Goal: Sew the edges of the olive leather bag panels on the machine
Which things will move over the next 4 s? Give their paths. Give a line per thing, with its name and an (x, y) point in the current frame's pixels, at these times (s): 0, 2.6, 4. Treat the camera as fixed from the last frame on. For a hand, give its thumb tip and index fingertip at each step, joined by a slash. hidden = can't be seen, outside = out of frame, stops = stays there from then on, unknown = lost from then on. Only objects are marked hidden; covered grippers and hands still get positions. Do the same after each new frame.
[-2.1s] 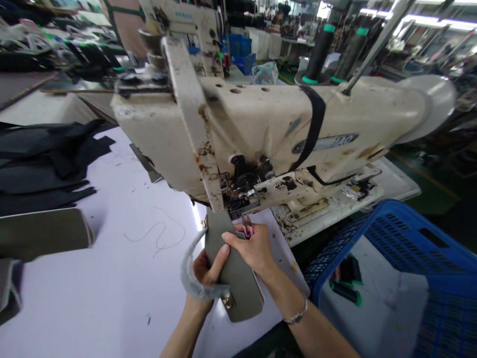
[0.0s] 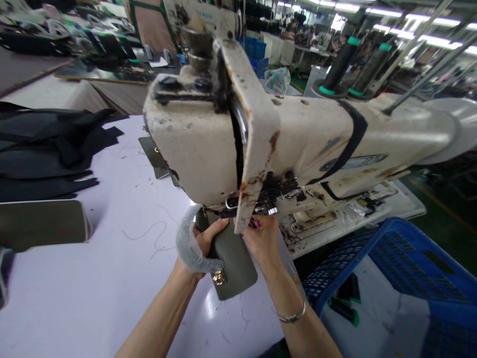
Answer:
olive leather bag panel with wrapped handle: (227, 253) (218, 243) (218, 237)
pink thread snips: (254, 224) (248, 231) (246, 229)
right hand: (238, 219)/(247, 235) (228, 230)/(230, 239) (227, 226)/(235, 237)

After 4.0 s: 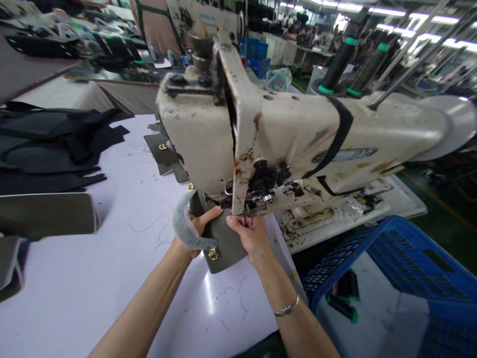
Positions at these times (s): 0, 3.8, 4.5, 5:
olive leather bag panel with wrapped handle: (218, 229) (199, 203) (173, 190) (169, 241)
pink thread snips: (245, 222) (237, 231) (240, 227) (247, 225)
right hand: (227, 219)/(234, 229) (222, 218)/(225, 238) (224, 212)/(227, 230) (233, 219)/(234, 238)

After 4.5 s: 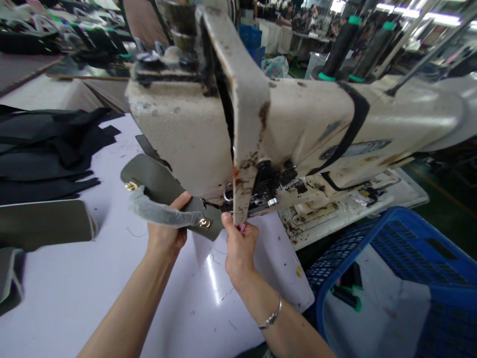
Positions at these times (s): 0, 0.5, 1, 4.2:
olive leather bag panel with wrapped handle: (170, 193) (170, 247) (172, 252) (216, 277)
left hand: (194, 191)/(186, 191) (202, 241)/(198, 249) (225, 239)/(215, 210) (226, 215)/(227, 217)
right hand: (225, 213)/(230, 231) (235, 219)/(237, 239) (236, 219)/(233, 233) (229, 213)/(228, 231)

